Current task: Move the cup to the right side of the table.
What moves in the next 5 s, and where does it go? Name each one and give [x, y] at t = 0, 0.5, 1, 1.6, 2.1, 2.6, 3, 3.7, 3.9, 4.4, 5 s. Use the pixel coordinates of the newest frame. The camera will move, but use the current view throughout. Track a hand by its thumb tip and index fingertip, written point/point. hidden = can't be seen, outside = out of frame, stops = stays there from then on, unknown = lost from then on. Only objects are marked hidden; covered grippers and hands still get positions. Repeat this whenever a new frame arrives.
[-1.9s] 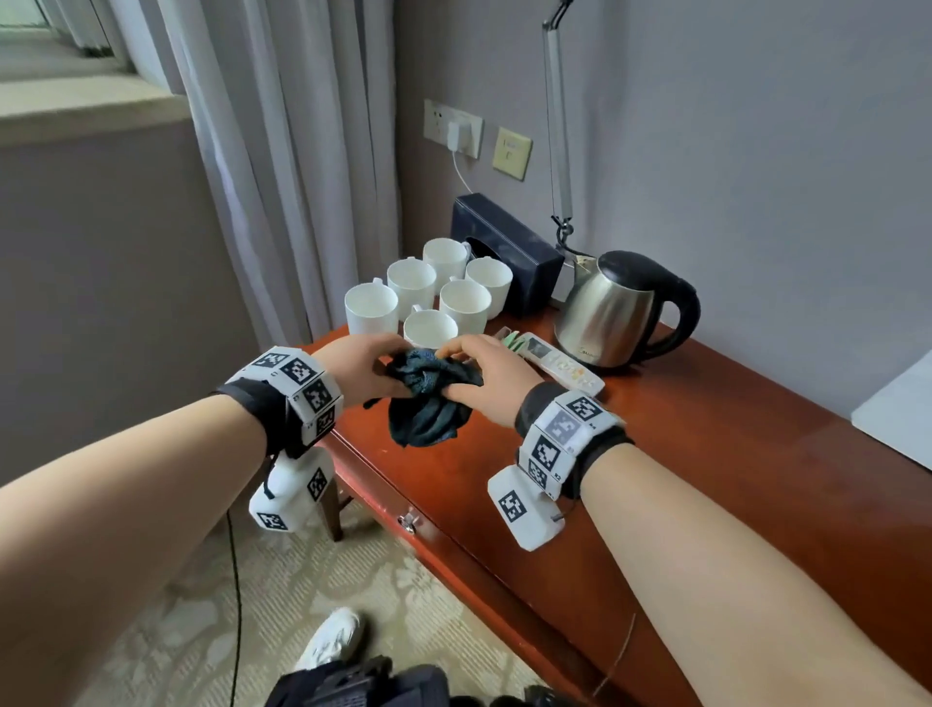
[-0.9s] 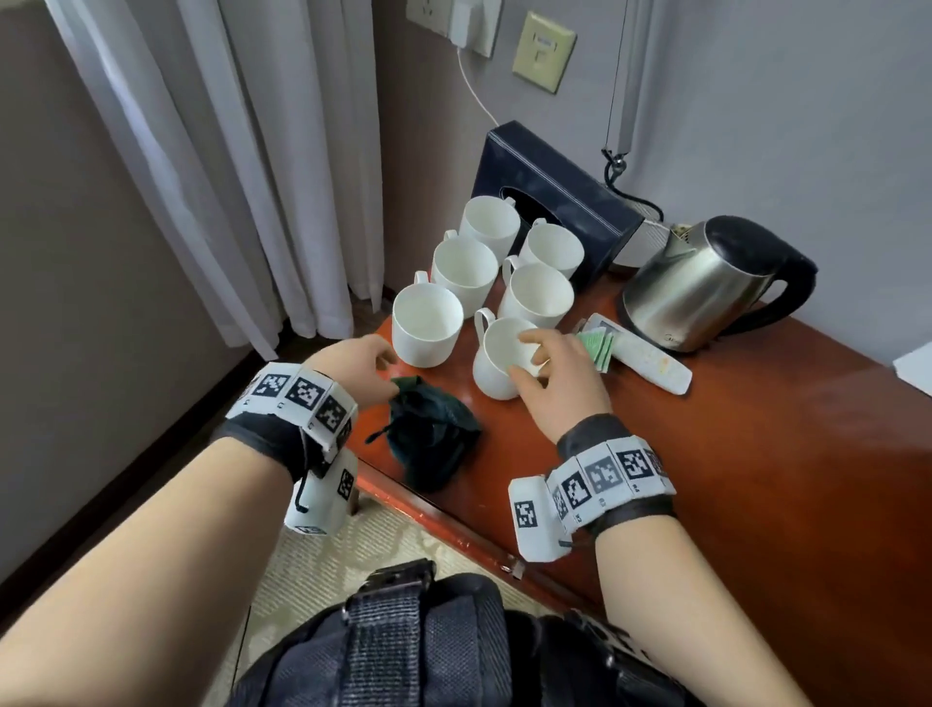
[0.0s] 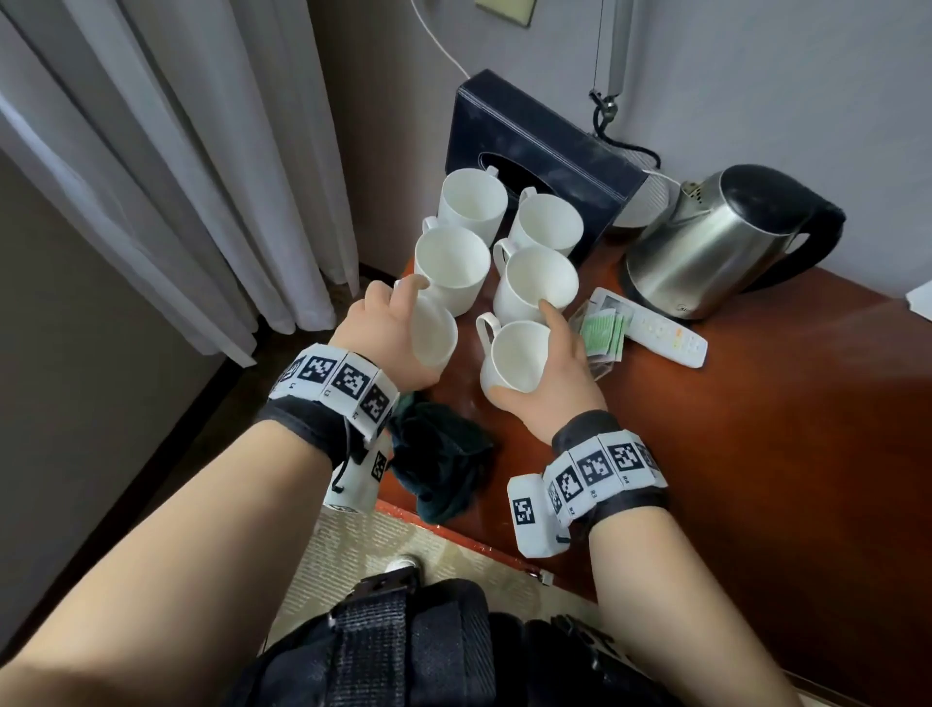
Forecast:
white cup: [428, 332] [541, 353] outside outside outside outside outside outside outside stops
white cup: [517, 360] [666, 397] outside outside outside outside outside outside stops
left hand: [443, 362]/[419, 280] [577, 398]/[547, 292] outside outside outside outside outside outside outside outside [640, 280]/[621, 202]
right hand: [491, 383]/[543, 298] [643, 421]/[722, 327] outside outside outside outside outside outside outside outside [724, 304]/[701, 243]

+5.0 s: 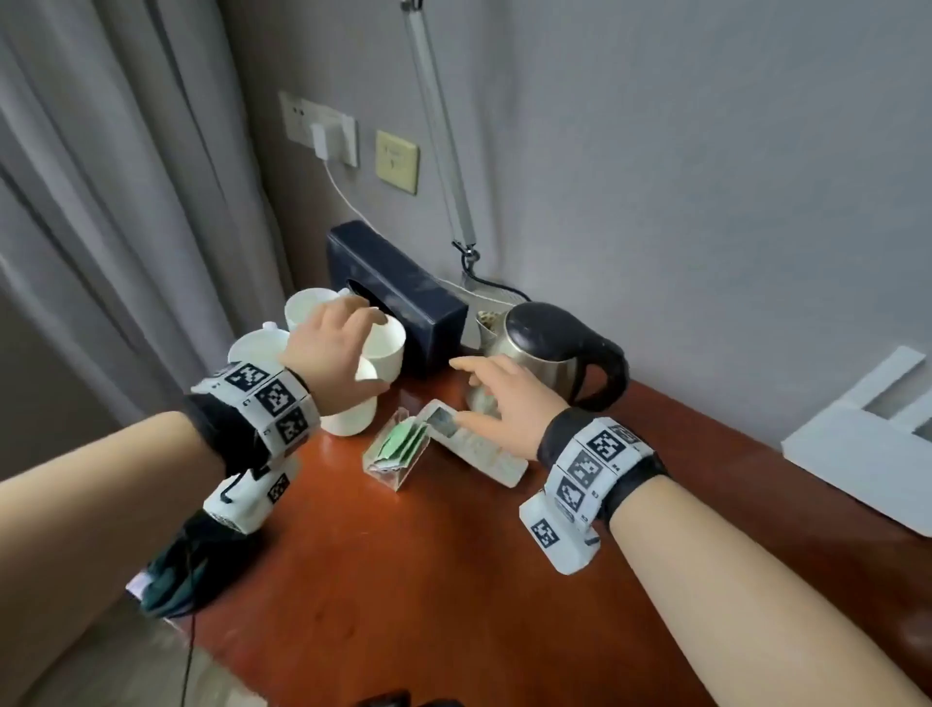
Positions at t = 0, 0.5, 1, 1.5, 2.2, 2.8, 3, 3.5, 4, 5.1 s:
white cup: [259, 350] [285, 368] [260, 372] [330, 402] outside outside outside outside outside outside
white cup: [349, 404] [337, 388] [327, 386] [461, 392] outside outside outside outside outside outside
left hand: [387, 384]/[382, 318] [283, 391]/[287, 326] [256, 392]/[256, 330] [348, 441]/[332, 346] outside outside outside outside outside outside
right hand: [457, 413]/[452, 358] [320, 424]/[347, 349] [307, 410]/[330, 347] [423, 432]/[478, 324] outside outside outside outside outside outside

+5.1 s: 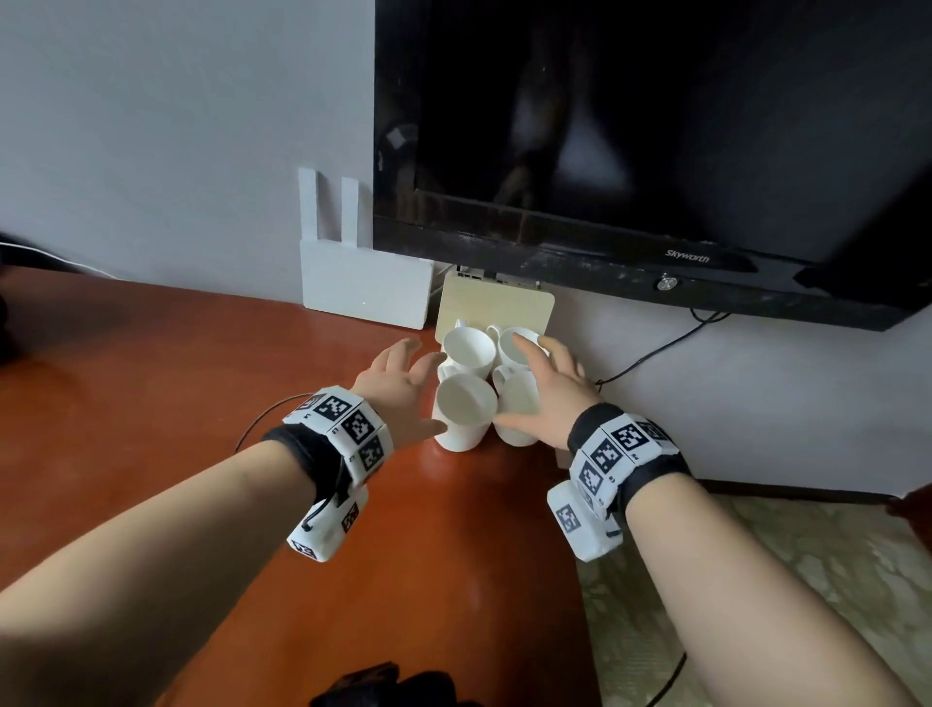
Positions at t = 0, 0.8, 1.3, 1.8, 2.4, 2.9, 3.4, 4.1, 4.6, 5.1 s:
white cup: outside outside outside outside outside outside outside outside [100, 461] [335, 459]
white cup: outside outside outside outside outside outside outside outside [220, 562] [444, 504]
left hand: [448, 421]/[442, 344] outside outside outside outside outside outside outside [83, 519]/[138, 370] [342, 498]/[360, 397]
right hand: [491, 417]/[514, 332] [59, 462]/[82, 358] outside outside outside outside outside outside [166, 604]/[248, 463] [426, 542]/[463, 431]

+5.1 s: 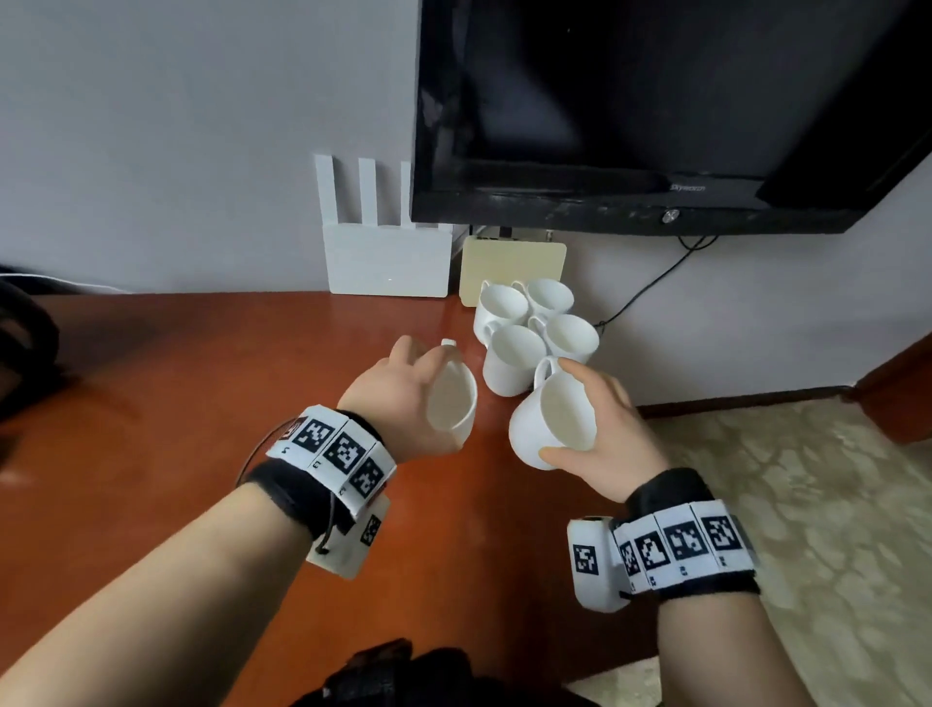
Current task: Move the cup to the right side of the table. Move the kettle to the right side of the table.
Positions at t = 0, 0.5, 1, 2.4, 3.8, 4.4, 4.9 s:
white cup: [450, 401] [523, 425] [533, 422] [525, 434] stops
white cup: [552, 420] [593, 417] [595, 409] [586, 397] stops
steel electric kettle: [17, 347] [17, 347] [17, 347] [17, 347] [17, 347] outside [4, 348]
left hand: [470, 429]/[458, 346] [547, 453]/[522, 381] [554, 451]/[543, 382] [556, 432]/[542, 361] outside outside outside
right hand: [545, 453]/[555, 358] [604, 443]/[570, 368] [610, 434]/[570, 370] [592, 405]/[561, 358] outside outside outside

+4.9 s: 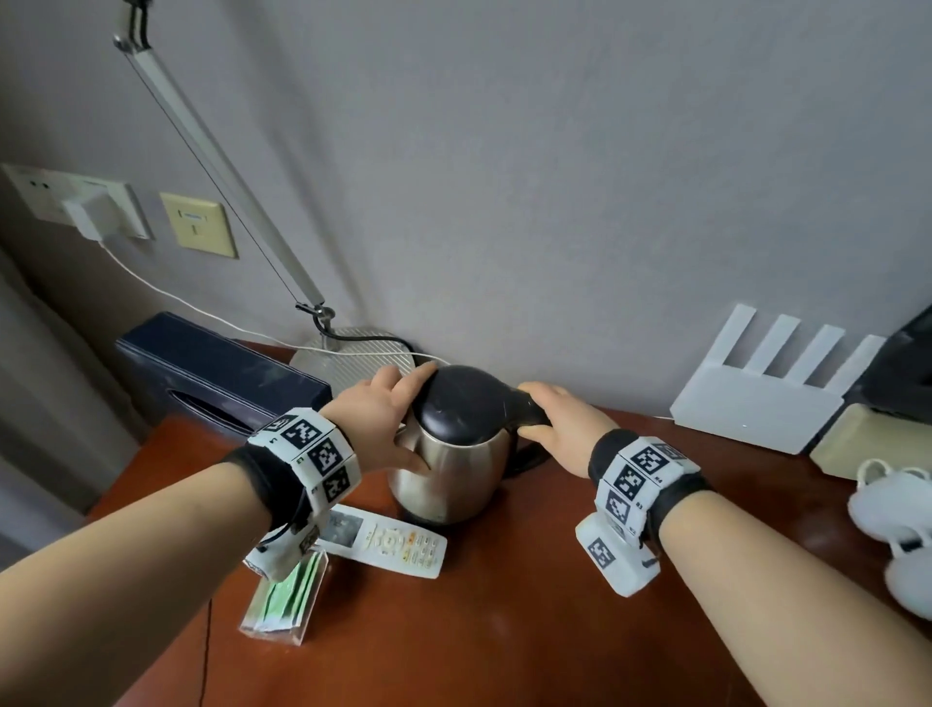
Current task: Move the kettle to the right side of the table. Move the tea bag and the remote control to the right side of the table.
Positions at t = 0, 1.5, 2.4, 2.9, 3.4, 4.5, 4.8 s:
steel electric kettle: [454, 445] [754, 464] [778, 454] stops
clear holder with green tea bags: [285, 598] [285, 598] [285, 598] [285, 598] [285, 598] [281, 614] [339, 613]
white remote control: [379, 541] [379, 541] [379, 541] [379, 541] [379, 541] [385, 540] [476, 538]
left hand: [430, 466]/[432, 353] [810, 478]/[797, 390] [833, 474]/[830, 390] [698, 531]/[690, 431] [358, 610]/[355, 505] [290, 656]/[283, 539] [356, 652]/[338, 542]
right hand: [518, 425]/[509, 388] [883, 462]/[861, 432] [923, 464]/[909, 421] [824, 520]/[798, 452] [526, 548]/[511, 483] [384, 576]/[401, 500] [473, 568]/[485, 487]

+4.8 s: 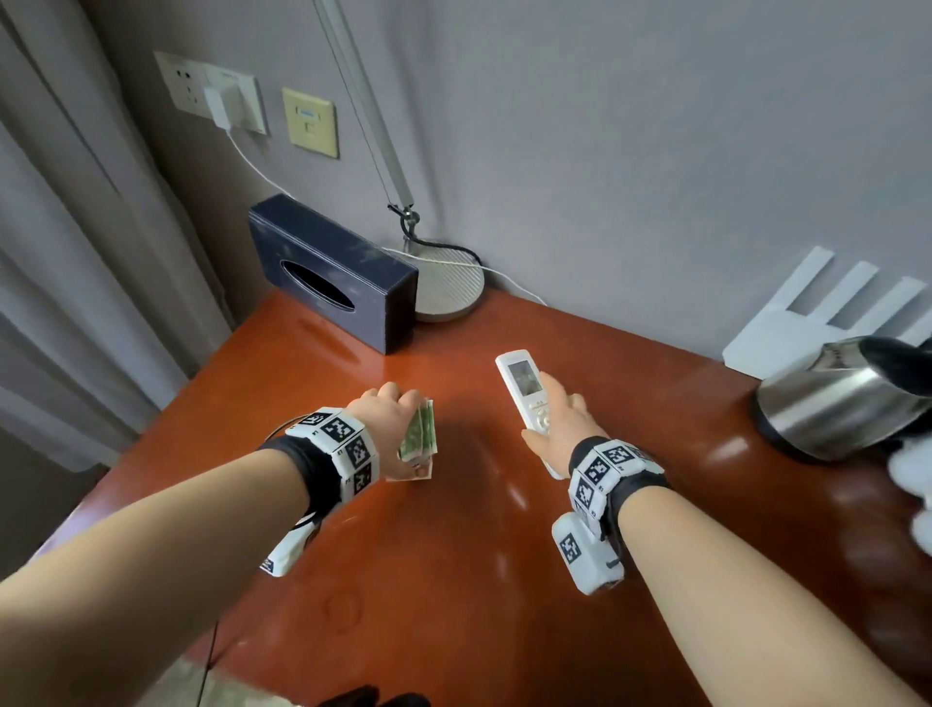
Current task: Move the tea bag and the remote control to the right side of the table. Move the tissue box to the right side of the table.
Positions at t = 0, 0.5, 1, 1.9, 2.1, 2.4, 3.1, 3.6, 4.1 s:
clear holder with green tea bags: [417, 439] [666, 461] [847, 512] [864, 498] [863, 501] [874, 509] [912, 533] [873, 514] [824, 492]
white remote control: [532, 408] [758, 449] [925, 517] [882, 518] [879, 522] [881, 517] [922, 542] [896, 523] [896, 523]
left hand: [429, 468]/[417, 392] [663, 493]/[659, 399] [822, 540]/[820, 444] [847, 529]/[832, 448] [851, 534]/[831, 453] [866, 544]/[839, 464] [882, 566]/[871, 471] [721, 436]/[726, 348] [367, 318]/[361, 241]
right hand: [526, 430]/[544, 370] [740, 470]/[768, 409] [908, 534]/outside [877, 536]/[898, 508] [876, 536]/[895, 512] [886, 529]/[900, 506] outside [772, 421]/[783, 359] [452, 330]/[471, 267]

